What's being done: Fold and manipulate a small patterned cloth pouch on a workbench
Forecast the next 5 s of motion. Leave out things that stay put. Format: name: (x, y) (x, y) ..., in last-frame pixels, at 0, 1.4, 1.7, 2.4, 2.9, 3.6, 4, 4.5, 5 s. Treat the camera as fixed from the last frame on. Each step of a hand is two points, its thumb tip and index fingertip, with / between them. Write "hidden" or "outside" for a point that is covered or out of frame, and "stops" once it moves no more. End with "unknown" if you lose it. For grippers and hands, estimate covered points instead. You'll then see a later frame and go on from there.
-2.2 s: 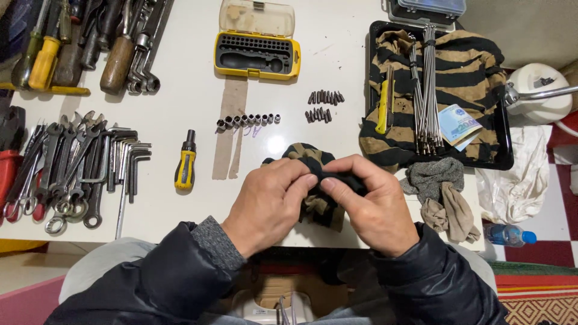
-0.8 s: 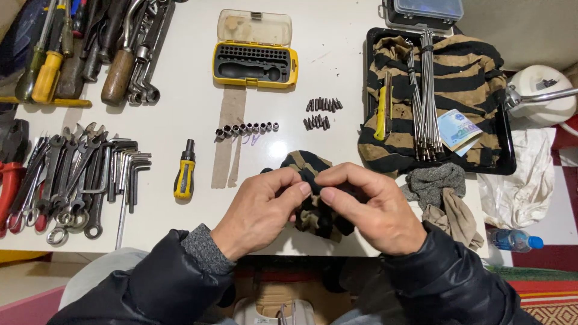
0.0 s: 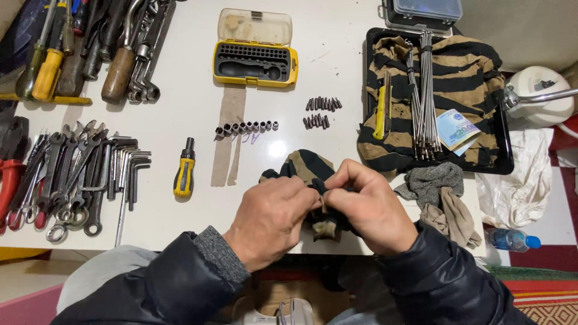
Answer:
black and tan striped cloth: (317, 191) (310, 200) (322, 200) (322, 206) (315, 203) (324, 201) stops
left hand: (308, 200)/(308, 209) (304, 190)/(303, 206) (305, 176)/(307, 190) (315, 183)/(309, 190) (311, 191)/(313, 201) (313, 188)/(316, 202) stops
right hand: (328, 198)/(332, 193) (320, 198)/(316, 189) (336, 171)/(336, 160) (328, 181)/(321, 174) (318, 185)/(316, 175) (336, 168)/(333, 160) (327, 182)/(323, 176) (326, 180)/(324, 172) (329, 176)/(327, 167)

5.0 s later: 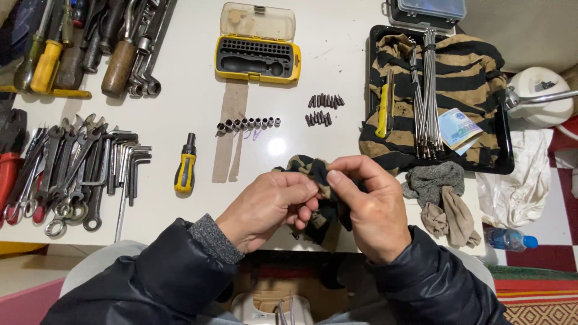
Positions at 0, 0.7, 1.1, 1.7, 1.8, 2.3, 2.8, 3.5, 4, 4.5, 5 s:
black and tan striped cloth: (323, 199) (319, 198) (323, 198) (324, 198) (320, 198) (317, 198) (324, 200) (313, 198) (312, 197) (322, 201) (315, 202)
left hand: (316, 189)/(320, 199) (310, 187)/(315, 202) (312, 186)/(319, 199) (314, 185)/(321, 200) (313, 182)/(316, 202) (312, 186)/(312, 206) (317, 188)/(317, 192) (309, 177)/(307, 200) (308, 182)/(305, 195) (316, 194)/(307, 207) (296, 178)/(301, 190)
right hand: (332, 174)/(330, 166) (319, 184)/(318, 178) (331, 174)/(329, 166) (336, 172)/(336, 162) (327, 176)/(325, 167) (325, 181)/(323, 175) (329, 178)/(327, 179) (324, 189)/(316, 180) (322, 193)/(319, 183) (331, 199)/(333, 193) (330, 181)/(327, 169)

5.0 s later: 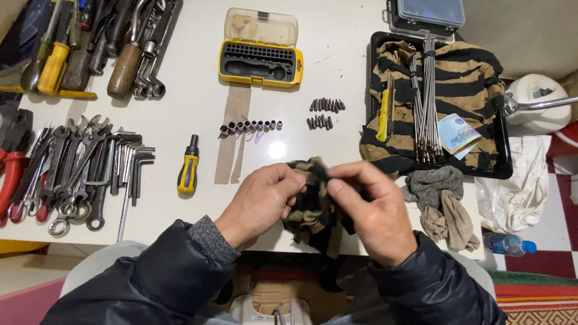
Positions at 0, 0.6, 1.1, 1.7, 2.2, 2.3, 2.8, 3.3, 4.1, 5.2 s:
black and tan striped cloth: (316, 204) (311, 205) (312, 205) (322, 214) (315, 209) (322, 214) (311, 212) (319, 216) (316, 216) (313, 206)
left hand: (298, 180)/(302, 192) (306, 191)/(300, 203) (306, 185)/(302, 199) (317, 184)/(315, 192) (310, 192)/(307, 202) (312, 193)/(309, 200) (306, 197)/(306, 203) (306, 184)/(304, 197) (307, 187)/(307, 201) (309, 191)/(307, 202)
right hand: (332, 183)/(328, 172) (320, 200)/(317, 192) (318, 199)/(310, 176) (326, 195)/(319, 181) (325, 200)/(321, 195) (328, 200)/(328, 196) (316, 202)/(310, 203) (325, 195)/(322, 185) (329, 190)/(326, 179) (323, 190)/(319, 183)

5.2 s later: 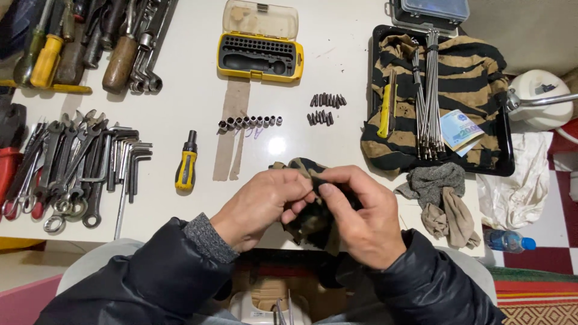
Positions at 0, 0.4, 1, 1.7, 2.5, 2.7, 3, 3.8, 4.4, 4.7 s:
black and tan striped cloth: (314, 204) (323, 199) (316, 200) (319, 203) (317, 196) (326, 199) (325, 199) (325, 204) stops
left hand: (310, 189)/(308, 200) (308, 178)/(309, 192) (311, 177)/(313, 200) (313, 185)/(319, 200) (317, 180)/(320, 200) (319, 181)/(322, 203) (318, 180)/(321, 205) (311, 174)/(311, 180) (319, 196)/(308, 179) (326, 193)/(319, 186)
right hand: (325, 188)/(320, 180) (343, 168)/(340, 159) (323, 182)/(320, 171) (331, 176)/(329, 169) (326, 182)/(323, 176) (348, 165)/(345, 158) (330, 174)/(329, 161) (340, 171)/(339, 161) (342, 169)/(343, 160) (338, 172)/(339, 162)

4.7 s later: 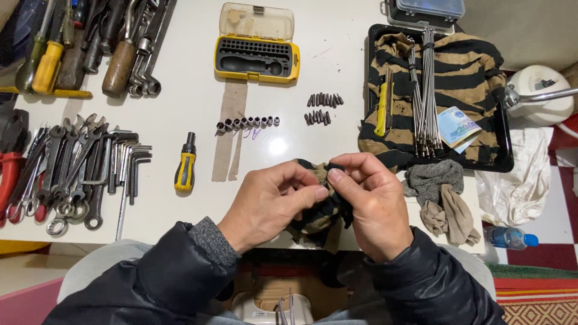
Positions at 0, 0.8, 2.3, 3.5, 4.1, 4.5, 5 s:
black and tan striped cloth: (323, 204) (312, 192) (312, 188) (312, 188) (307, 192) (323, 220) (316, 201)
left hand: (323, 192)/(316, 186) (305, 187)/(312, 197) (309, 180)/(307, 191) (312, 188)/(309, 199) (312, 183)/(302, 202) (315, 193)/(309, 199) (302, 167)/(300, 193)
right hand: (334, 172)/(335, 161) (318, 186)/(314, 169) (324, 187)/(324, 177) (326, 195)/(326, 191) (320, 197)/(314, 192) (329, 195)/(332, 190) (337, 179)/(333, 170)

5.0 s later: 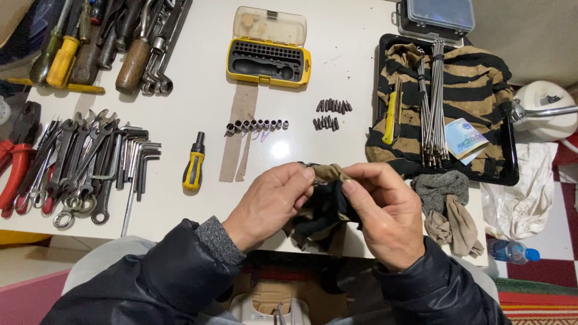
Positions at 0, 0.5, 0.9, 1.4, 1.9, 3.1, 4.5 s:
black and tan striped cloth: (325, 206) (328, 209) (326, 199) (332, 196) (330, 197) (331, 194) (327, 191)
left hand: (312, 171)/(308, 196) (323, 197)/(312, 206) (314, 172)/(312, 191) (312, 173)/(316, 194) (321, 177)/(326, 194) (320, 176)/(324, 200) (324, 180)/(325, 201)
right hand: (347, 184)/(344, 175) (331, 200)/(337, 198) (337, 184)/(338, 167) (354, 174)/(357, 159) (341, 178)/(349, 165) (340, 177)/(342, 159) (343, 185)/(340, 173)

